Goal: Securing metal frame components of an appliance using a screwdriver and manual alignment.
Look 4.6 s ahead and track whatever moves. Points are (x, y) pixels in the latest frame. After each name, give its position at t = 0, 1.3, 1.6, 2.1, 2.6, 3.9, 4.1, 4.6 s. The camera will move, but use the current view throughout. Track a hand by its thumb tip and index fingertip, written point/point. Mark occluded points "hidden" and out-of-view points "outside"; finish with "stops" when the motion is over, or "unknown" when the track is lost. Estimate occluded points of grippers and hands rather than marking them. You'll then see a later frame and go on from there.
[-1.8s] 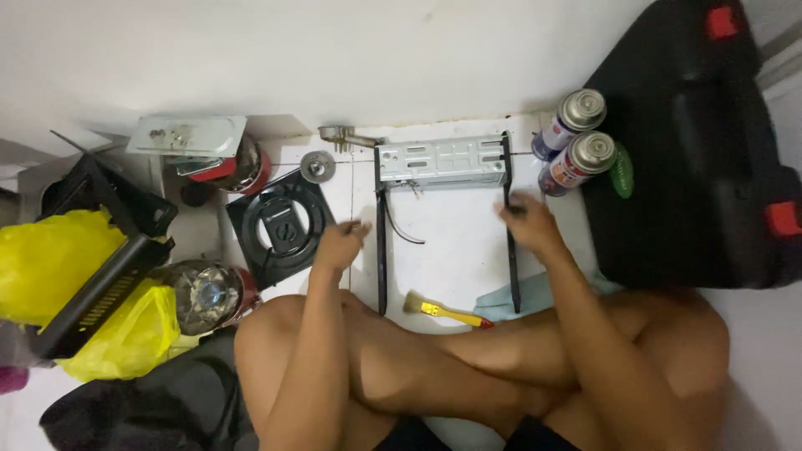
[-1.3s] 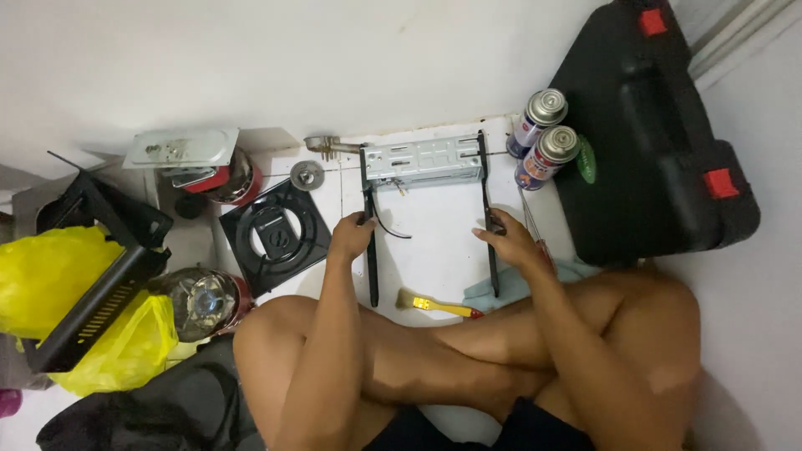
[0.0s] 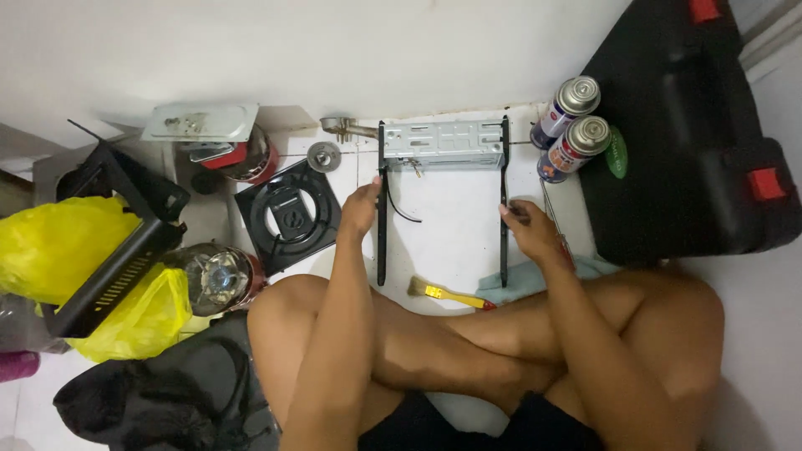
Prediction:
oblong silver metal plate: (200, 121) (200, 121) (200, 121) (217, 111) (446, 163) (523, 205) (522, 207) (517, 200)
left hand: (375, 176)/(370, 186) (363, 193)/(357, 190) (257, 133)/(279, 142) (270, 131)/(275, 135) (472, 247)/(468, 250) (451, 240)/(449, 228) (424, 218)/(424, 203) (396, 185)/(391, 190)
right hand: (501, 210)/(512, 204) (528, 262)/(519, 256) (527, 252)/(519, 248) (525, 243)/(520, 241) (539, 230)/(499, 224) (547, 225)/(503, 220) (553, 222)/(503, 216) (556, 221)/(502, 212)

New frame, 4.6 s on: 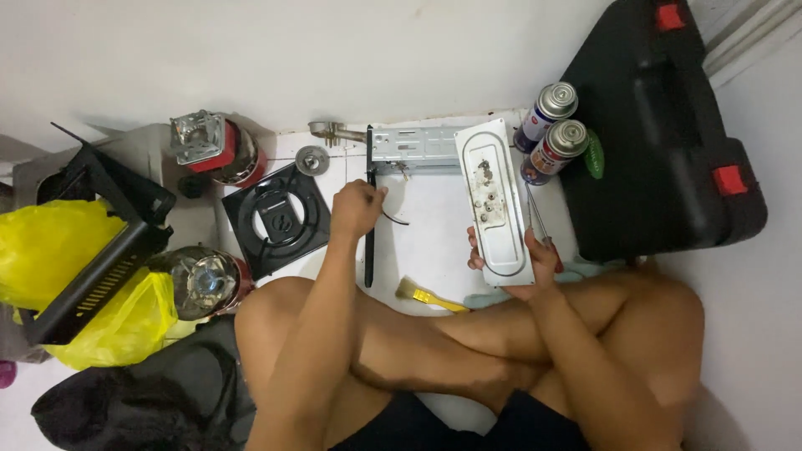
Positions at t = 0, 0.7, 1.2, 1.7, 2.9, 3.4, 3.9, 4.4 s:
oblong silver metal plate: (494, 203) (454, 208) (443, 215) (428, 223) (434, 240) (413, 252) (438, 237) (438, 226)
left hand: (382, 192)/(377, 197) (390, 230)/(387, 217) (361, 221)/(356, 204) (362, 221)/(362, 209) (368, 215)/(360, 204) (368, 217)/(360, 206) (373, 218)/(367, 208) (371, 220)/(366, 209)
right hand: (535, 223)/(483, 216) (470, 257)/(475, 225) (474, 242)/(472, 199) (454, 247)/(445, 206) (439, 267)/(446, 225) (419, 288)/(438, 249) (448, 258)/(445, 219) (453, 245)/(441, 206)

